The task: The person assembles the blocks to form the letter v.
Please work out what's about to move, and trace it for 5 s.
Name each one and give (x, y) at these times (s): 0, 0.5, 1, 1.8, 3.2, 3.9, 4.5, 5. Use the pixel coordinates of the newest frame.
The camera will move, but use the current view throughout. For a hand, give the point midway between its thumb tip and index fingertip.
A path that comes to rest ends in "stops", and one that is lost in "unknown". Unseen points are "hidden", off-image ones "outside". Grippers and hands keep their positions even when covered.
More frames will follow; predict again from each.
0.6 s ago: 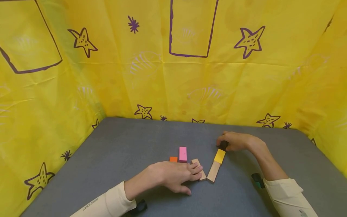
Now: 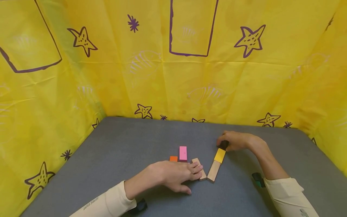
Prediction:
right hand: (221, 150) (221, 152) (222, 152) (222, 152) (228, 150) (230, 160) (230, 160) (231, 155)

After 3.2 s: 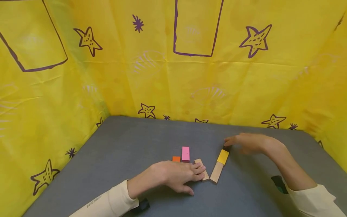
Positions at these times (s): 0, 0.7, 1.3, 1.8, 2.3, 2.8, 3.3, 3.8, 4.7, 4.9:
right hand: (231, 151) (233, 161) (233, 162) (234, 156) (233, 158) (232, 159) (231, 163) stops

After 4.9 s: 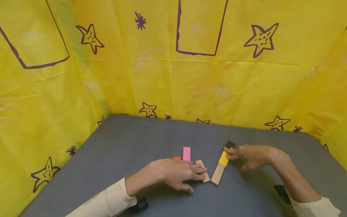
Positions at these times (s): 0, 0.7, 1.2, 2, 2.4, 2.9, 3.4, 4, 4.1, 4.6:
pink block: (187, 154) (187, 154) (187, 154) (187, 155) (188, 155) (188, 156) (188, 154) (193, 150) (194, 149) (196, 152)
left hand: (198, 187) (188, 146) (190, 145) (187, 157) (187, 159) (187, 159) (187, 159) (192, 153) (193, 153) (195, 155)

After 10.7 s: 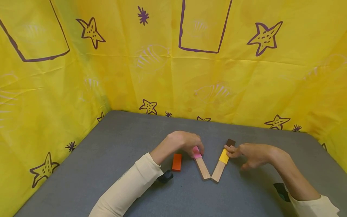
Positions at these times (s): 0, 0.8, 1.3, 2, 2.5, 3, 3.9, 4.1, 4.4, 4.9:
orange block: (177, 162) (177, 162) (177, 162) (176, 164) (176, 163) (176, 156) (188, 141) (190, 138) (192, 135) (192, 135)
left hand: (196, 158) (197, 152) (184, 153) (178, 162) (176, 165) (177, 157) (189, 142) (190, 140) (192, 138) (192, 138)

